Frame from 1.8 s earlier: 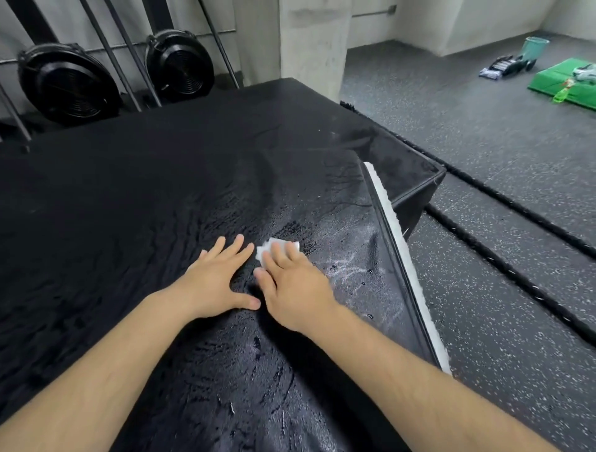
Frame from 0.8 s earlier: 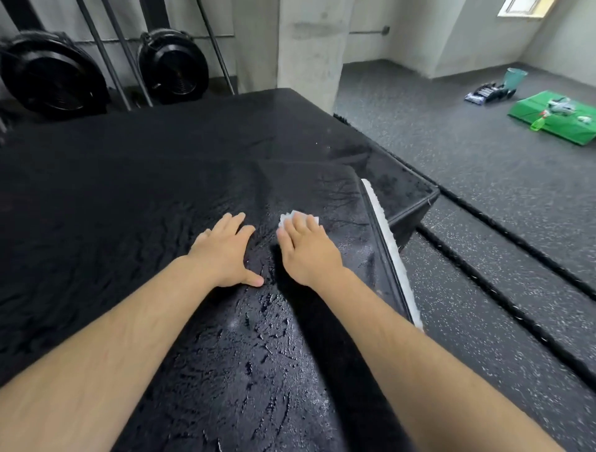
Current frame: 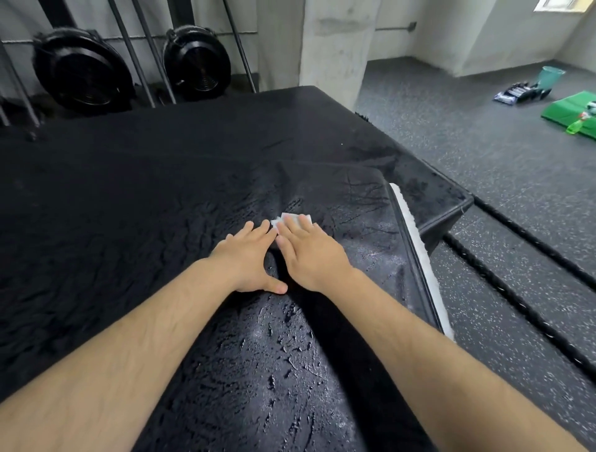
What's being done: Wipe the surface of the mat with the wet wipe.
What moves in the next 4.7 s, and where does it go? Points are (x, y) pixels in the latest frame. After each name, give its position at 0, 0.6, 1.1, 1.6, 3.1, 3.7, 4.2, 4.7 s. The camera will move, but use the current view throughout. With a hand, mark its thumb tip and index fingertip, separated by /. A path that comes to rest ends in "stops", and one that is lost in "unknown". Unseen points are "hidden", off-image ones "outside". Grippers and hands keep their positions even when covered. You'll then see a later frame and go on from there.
white wet wipe: (292, 221) (312, 190) (300, 180) (294, 164) (320, 217) (332, 241) (309, 289) (330, 285)
left hand: (287, 288)/(274, 222) (282, 272)/(278, 215) (280, 271)/(275, 198) (278, 271)/(274, 200) (301, 294)/(304, 229) (306, 303)/(295, 249) (303, 328)/(290, 261) (307, 371)/(294, 291)
right hand: (282, 239)/(279, 230) (302, 200)/(302, 189) (291, 189)/(291, 180) (283, 170)/(284, 168) (310, 233)/(307, 224) (320, 255)/(319, 242) (302, 318)/(297, 299) (329, 305)/(328, 282)

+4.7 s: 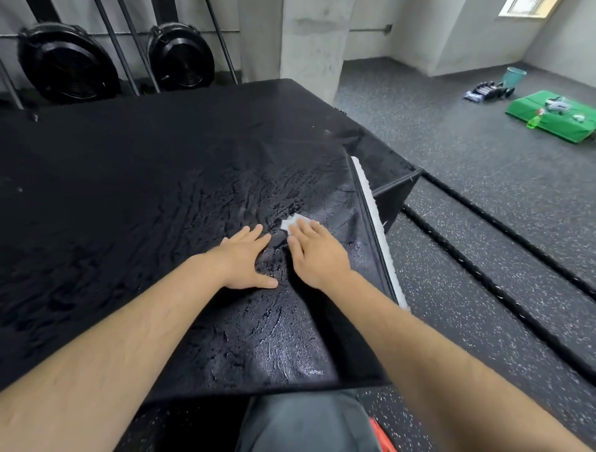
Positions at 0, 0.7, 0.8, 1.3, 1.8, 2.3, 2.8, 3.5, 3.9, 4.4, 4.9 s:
white wet wipe: (296, 224) (299, 249) (296, 258) (280, 295) (291, 295) (289, 332) (276, 354) (342, 355) (332, 355) (343, 300) (316, 294)
left hand: (278, 283)/(269, 230) (284, 315)/(272, 258) (284, 317)/(270, 260) (285, 337)/(270, 275) (273, 359)/(266, 297) (274, 360)/(264, 299) (256, 346)/(264, 301) (269, 349)/(282, 326) (289, 340)/(284, 332) (303, 337)/(296, 301) (315, 305)/(300, 263)
right hand: (294, 236)/(295, 224) (300, 265)/(296, 251) (284, 277)/(285, 265) (284, 313)/(271, 301) (293, 312)/(286, 310) (297, 347)/(286, 341) (279, 379)/(272, 366) (349, 370)/(340, 360) (349, 377)/(327, 364) (365, 315)/(344, 308) (331, 306)/(315, 305)

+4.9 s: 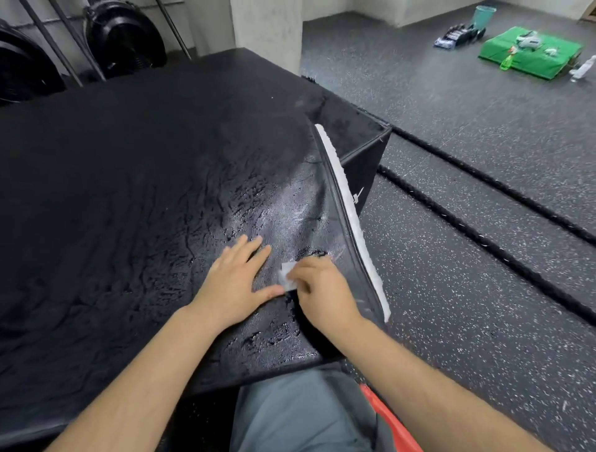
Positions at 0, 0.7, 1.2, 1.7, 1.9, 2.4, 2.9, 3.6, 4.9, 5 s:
white wet wipe: (290, 275) (295, 239) (294, 202) (290, 170) (293, 174) (283, 159) (272, 145) (247, 121) (267, 123) (277, 120)
left hand: (286, 287)/(270, 246) (281, 284)/(268, 243) (274, 259)/(271, 249) (275, 210)/(272, 198) (272, 192)/(267, 175) (284, 190)/(266, 157) stops
right hand: (306, 284)/(290, 286) (308, 242)/(299, 246) (308, 202)/(297, 206) (306, 184)/(296, 184) (290, 195)/(291, 186) (286, 168)/(286, 174) (274, 148)/(276, 158) (247, 129)/(244, 130) (259, 134)/(265, 129) (273, 127)/(277, 118)

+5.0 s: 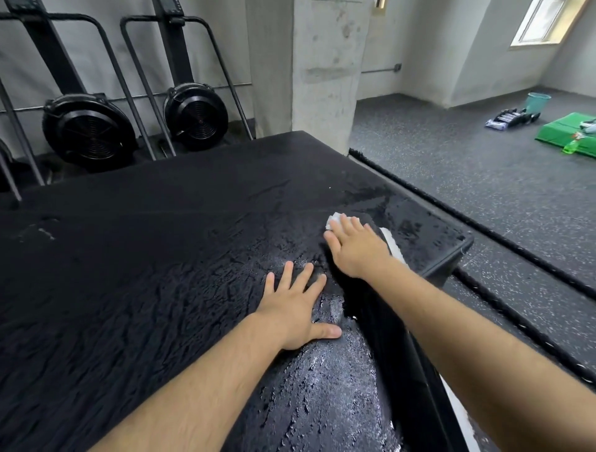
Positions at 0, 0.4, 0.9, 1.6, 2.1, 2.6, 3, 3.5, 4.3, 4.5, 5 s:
white wet wipe: (337, 222) (355, 225) (372, 245) (369, 325) (402, 341) (405, 444) outside outside outside outside outside
left hand: (341, 330)/(323, 272) (341, 330)/(323, 270) (340, 327)/(323, 270) (356, 357)/(352, 302) (372, 421)/(356, 351) outside/(364, 414) outside outside outside outside outside
right hand: (332, 232)/(336, 218) (354, 232)/(349, 223) (364, 257)/(366, 245) (361, 356)/(354, 336) (405, 365)/(396, 338) outside/(395, 430) outside/(420, 437) outside outside outside outside

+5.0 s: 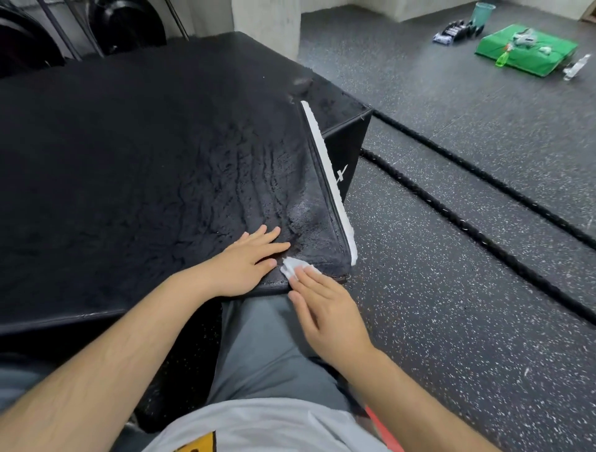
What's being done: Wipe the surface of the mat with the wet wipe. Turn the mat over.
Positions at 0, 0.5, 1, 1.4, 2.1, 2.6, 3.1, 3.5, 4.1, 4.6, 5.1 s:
white wet wipe: (296, 268) (123, 255) outside outside hidden hidden hidden hidden hidden hidden hidden
black mat with white edge strip: (135, 196) (135, 196) (135, 196) (135, 196) (135, 196) (135, 196) (135, 196) (144, 184) (119, 151) outside outside
left hand: (274, 257)/(292, 241) (127, 249)/(133, 230) outside unknown
right hand: (295, 292)/(291, 278) (146, 256)/(123, 250) outside outside outside outside/(2, 152) (167, 83)/(179, 95) (173, 112)/(177, 85) (138, 58)/(140, 16) outside outside

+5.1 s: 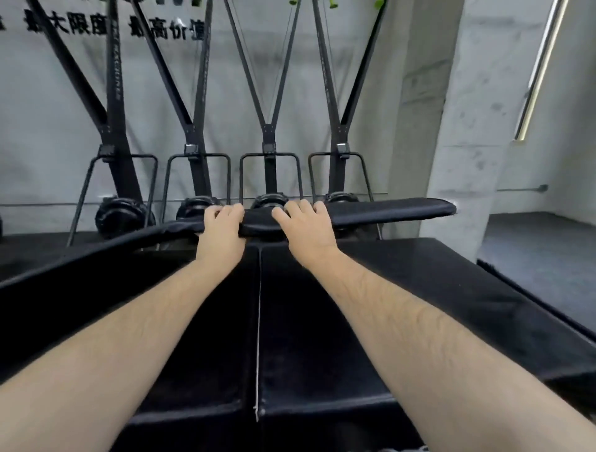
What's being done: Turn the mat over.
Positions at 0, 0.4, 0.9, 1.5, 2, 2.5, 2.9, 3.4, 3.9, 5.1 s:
black mat with white edge strip: (200, 228) (201, 299) (214, 318) (215, 320) (216, 337) (223, 351) (224, 344) (220, 343) stops
left hand: (237, 236)/(239, 224) (239, 343)/(248, 319) (271, 384)/(283, 353) (256, 392)/(274, 360) (247, 439)/(271, 406) outside/(270, 428) outside/(214, 396) (186, 442)/(220, 390) (184, 439)/(219, 389) (181, 451)/(218, 401)
right hand: (295, 236)/(278, 211) (301, 351)/(294, 327) (311, 382)/(310, 367) (310, 388)/(313, 383) (306, 427)/(312, 421) (309, 451)/(312, 440) outside/(312, 443) outside/(290, 429) outside/(293, 433) outside/(293, 445)

